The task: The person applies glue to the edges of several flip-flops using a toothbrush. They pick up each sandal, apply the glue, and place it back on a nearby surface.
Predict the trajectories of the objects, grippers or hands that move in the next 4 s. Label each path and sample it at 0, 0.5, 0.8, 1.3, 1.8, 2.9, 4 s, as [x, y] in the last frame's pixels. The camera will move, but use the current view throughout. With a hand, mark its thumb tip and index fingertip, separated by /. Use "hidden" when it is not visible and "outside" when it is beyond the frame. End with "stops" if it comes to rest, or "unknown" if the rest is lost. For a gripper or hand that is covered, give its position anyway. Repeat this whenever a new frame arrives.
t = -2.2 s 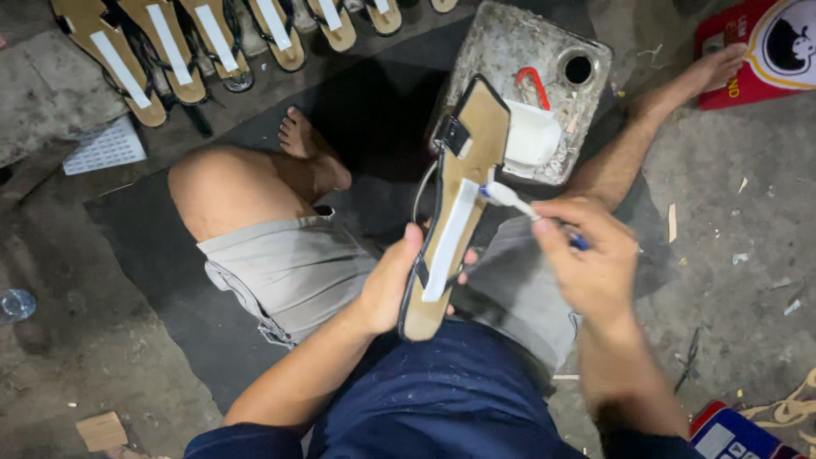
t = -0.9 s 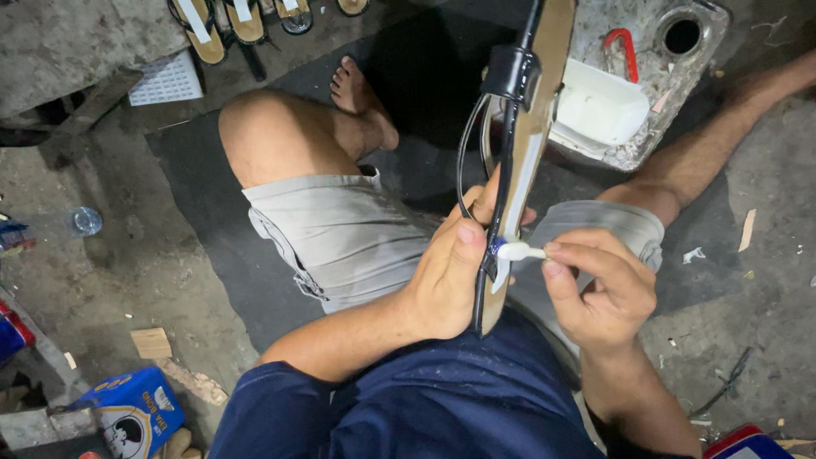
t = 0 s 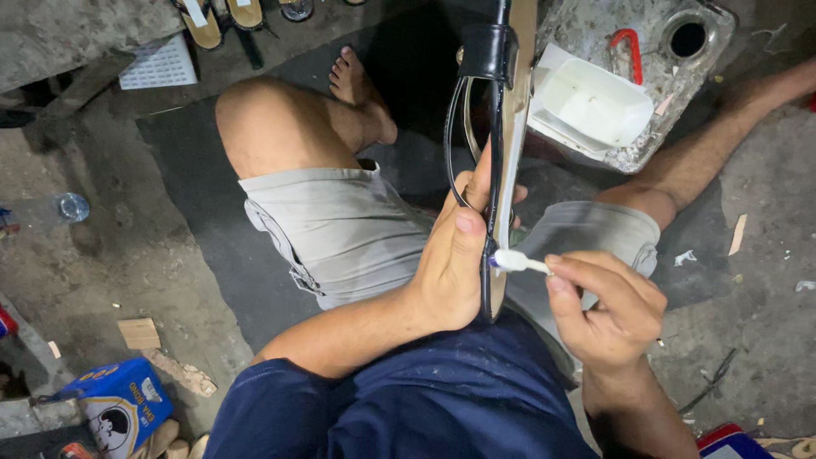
black sandal with tan underside: [505, 138] [525, 151] [511, 129] [491, 119] [558, 179] [488, 156] [519, 174]
white and blue toothbrush: [546, 268] [563, 256] [544, 280] [555, 305] [700, 246] [629, 193] [551, 263]
left hand: [466, 220]/[490, 140] [474, 232]/[513, 157] [461, 207]/[501, 148] [444, 174]/[479, 126] [532, 230]/[520, 182] [476, 195]/[458, 185] [503, 223]/[495, 200]
right hand: [555, 269]/[561, 260] [569, 259]/[576, 249] [548, 276]/[555, 270] [546, 300]/[558, 281] [605, 212]/[640, 209] [641, 205]/[641, 189] [550, 270]/[557, 256]

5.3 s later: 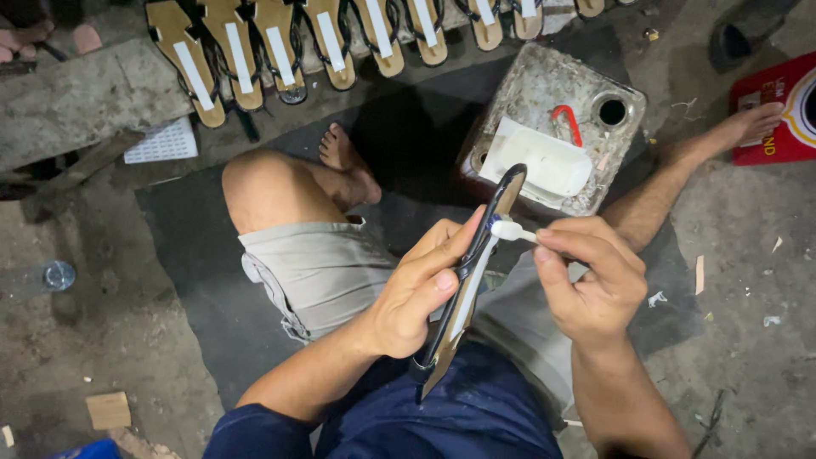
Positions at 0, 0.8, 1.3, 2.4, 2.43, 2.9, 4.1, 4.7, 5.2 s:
black sandal with tan underside: [469, 280] [468, 285] [462, 266] [474, 278] [474, 276] [473, 275] [463, 241] stops
white and blue toothbrush: [538, 238] [533, 251] [599, 241] [522, 251] [521, 252] [535, 247] [507, 303] [503, 317] [501, 310]
left hand: [451, 276]/[481, 212] [451, 270]/[481, 206] [433, 224]/[463, 198] [455, 234]/[477, 244] [454, 233]/[477, 244] [458, 235]/[481, 247] [442, 222]/[467, 227] [432, 211]/[456, 220] [435, 215]/[458, 223]
right hand: [542, 244]/[550, 233] [539, 252]/[547, 245] [581, 241]/[581, 229] [531, 253]/[535, 249] [530, 257]/[534, 252] [543, 250]/[547, 243] [512, 302]/[516, 294] [506, 319]/[509, 311] [509, 309]/[507, 298]

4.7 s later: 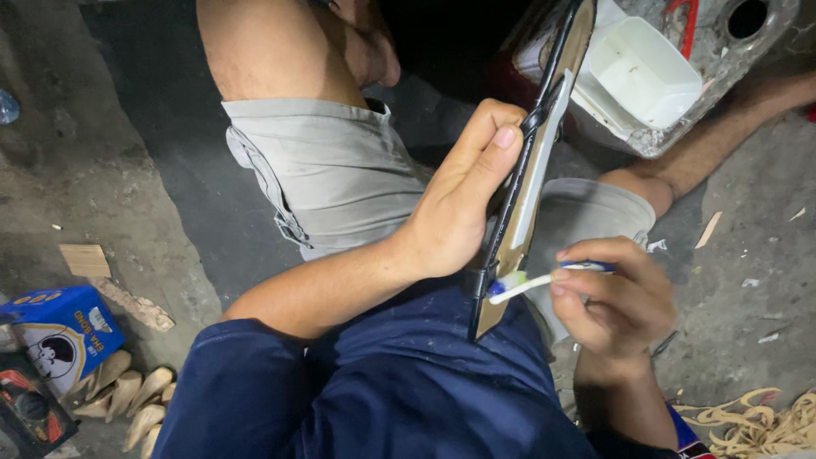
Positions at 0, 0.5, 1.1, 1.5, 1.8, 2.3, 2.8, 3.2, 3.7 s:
black sandal with tan underside: [528, 172] [535, 174] [486, 115] [504, 110] [398, 191] [206, 149] outside outside outside
white and blue toothbrush: [552, 277] [552, 269] [650, 166] outside [785, 57] outside [487, 64] [519, 92] [521, 86]
left hand: [510, 132]/[532, 149] [513, 138]/[533, 154] [392, 109]/[429, 23] [414, 233]/[416, 178] [288, 236]/[239, 204] [254, 192]/[153, 121] [155, 13]/[90, 12] outside outside
right hand: [553, 279]/[563, 272] [560, 268]/[565, 257] [597, 266]/[573, 184] [736, 112]/[695, 139] [599, 136]/[645, 143] [351, 81]/[369, 48] [444, 101]/[473, 84] [473, 128]/[495, 126] [473, 125]/[493, 121]

